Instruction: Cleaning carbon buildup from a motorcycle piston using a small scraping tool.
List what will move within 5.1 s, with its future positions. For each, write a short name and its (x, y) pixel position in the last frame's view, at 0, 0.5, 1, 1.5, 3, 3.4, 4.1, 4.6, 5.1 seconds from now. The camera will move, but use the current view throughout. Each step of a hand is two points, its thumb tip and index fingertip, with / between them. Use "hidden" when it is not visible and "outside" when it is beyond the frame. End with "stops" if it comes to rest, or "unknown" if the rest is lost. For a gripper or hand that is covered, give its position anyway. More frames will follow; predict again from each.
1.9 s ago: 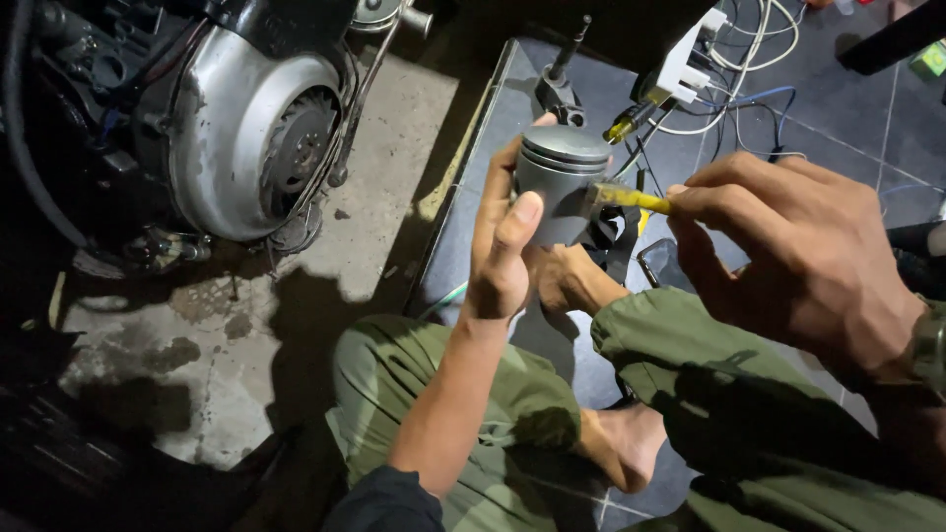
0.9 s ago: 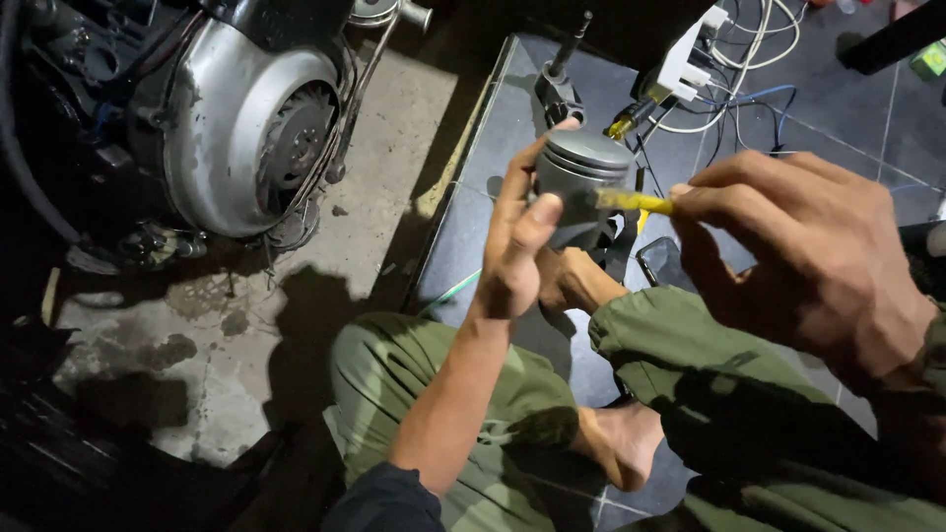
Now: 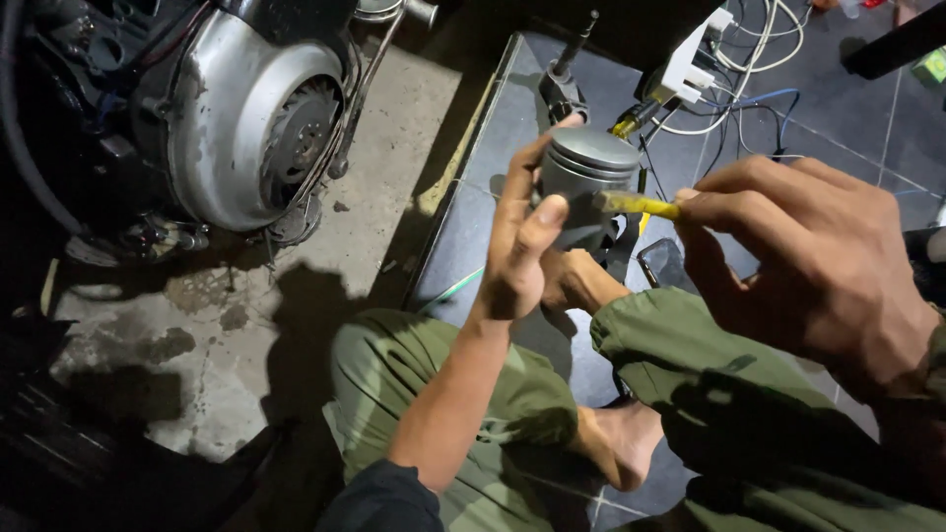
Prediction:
gray metal piston: (587, 182) (608, 195) (600, 190) (579, 211) (571, 157) (573, 194) (564, 207) (569, 207) (572, 213)
small yellow-handled scraping brush: (646, 205) (640, 210) (650, 215) (665, 219) (607, 155) (596, 201) (600, 206) (610, 209) (593, 223)
left hand: (564, 214)/(573, 127) (578, 222)/(594, 136) (574, 219)/(585, 125) (557, 244)/(561, 131) (548, 157)/(558, 116) (550, 197)/(561, 164) (543, 207)/(555, 168) (555, 218)/(567, 166) (556, 222)/(573, 185)
right hand: (698, 221)/(689, 209) (702, 224)/(684, 209) (714, 228)/(699, 211) (747, 222)/(729, 221) (667, 166)/(647, 149) (644, 220)/(620, 188) (646, 223)/(632, 197) (663, 245)/(638, 199) (642, 231)/(630, 211)

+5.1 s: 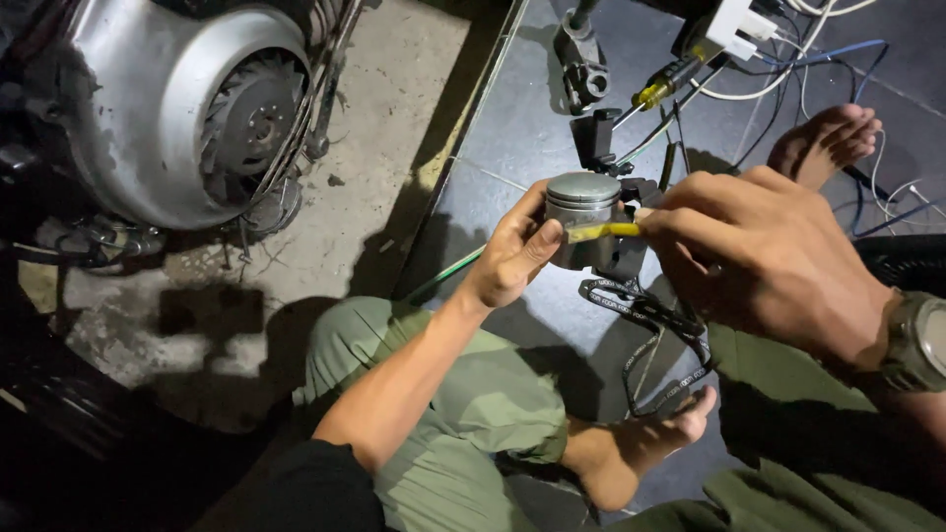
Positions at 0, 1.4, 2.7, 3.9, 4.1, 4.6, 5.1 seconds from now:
gray metal piston: (582, 219) (588, 224) (581, 225) (597, 235) (586, 228) (595, 234) (594, 236)
small yellow-handled scraping brush: (610, 229) (624, 221) (655, 217) (634, 239) (653, 213) (637, 231) (662, 216)
left hand: (561, 232)/(588, 183) (567, 240)/(595, 188) (555, 236)/(595, 191) (569, 244)/(605, 193) (562, 238)/(599, 184) (570, 247)/(599, 177) (575, 252)/(602, 181)
right hand: (669, 242)/(657, 217) (683, 237)/(662, 207) (699, 238)/(684, 208) (689, 256)/(669, 223) (691, 232)/(683, 210) (686, 247)/(671, 211) (712, 257)/(688, 210)

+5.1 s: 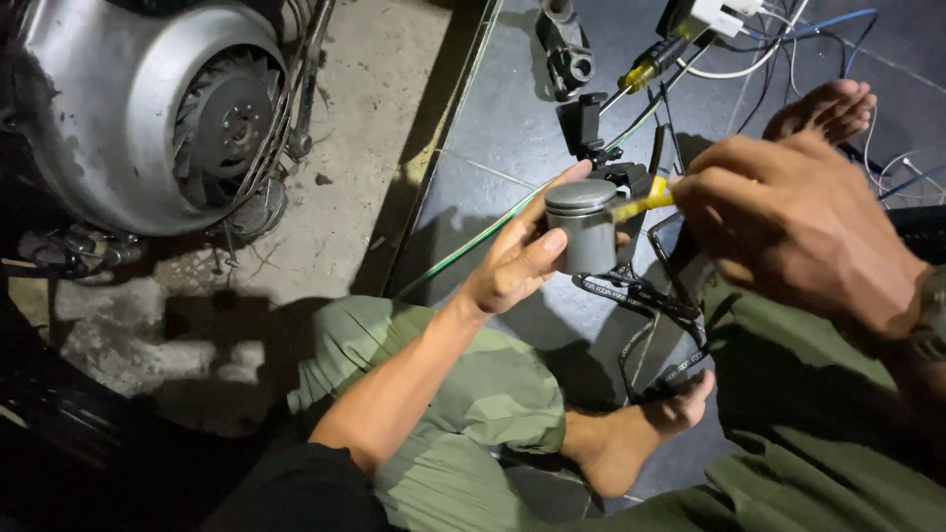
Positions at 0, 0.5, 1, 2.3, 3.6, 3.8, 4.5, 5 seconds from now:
small yellow-handled scraping brush: (649, 202) (633, 219) (647, 208) (639, 217) (632, 231) (633, 227) (626, 237) (629, 234)
right hand: (701, 241)/(675, 195) (688, 240)/(669, 199) (693, 237)/(676, 201) (695, 223)/(672, 201) (687, 242)/(663, 207) (686, 238)/(664, 210) (678, 239)/(661, 220) (680, 238)/(662, 212)

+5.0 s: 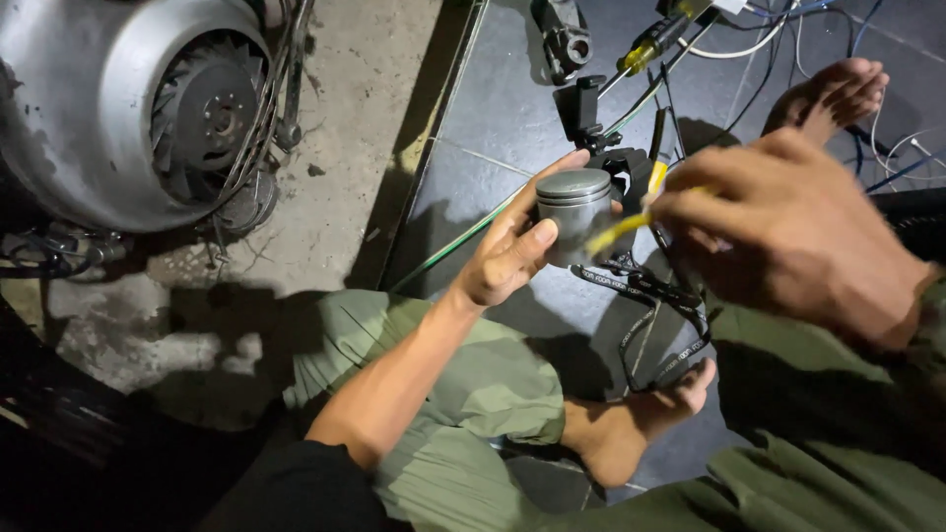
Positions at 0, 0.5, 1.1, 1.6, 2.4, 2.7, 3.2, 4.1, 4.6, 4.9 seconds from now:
small yellow-handled scraping brush: (627, 226) (643, 202) (616, 238) (638, 199) (630, 207) (640, 194) (619, 216) (650, 191) (629, 216) (636, 203)
right hand: (679, 230)/(661, 203) (694, 218)/(673, 188) (674, 243)/(648, 214) (690, 216)/(671, 187) (684, 212)/(668, 189) (685, 203)/(676, 184) (675, 219)/(658, 198) (697, 196)/(685, 178) (682, 219)/(665, 197) (685, 208)/(672, 189)

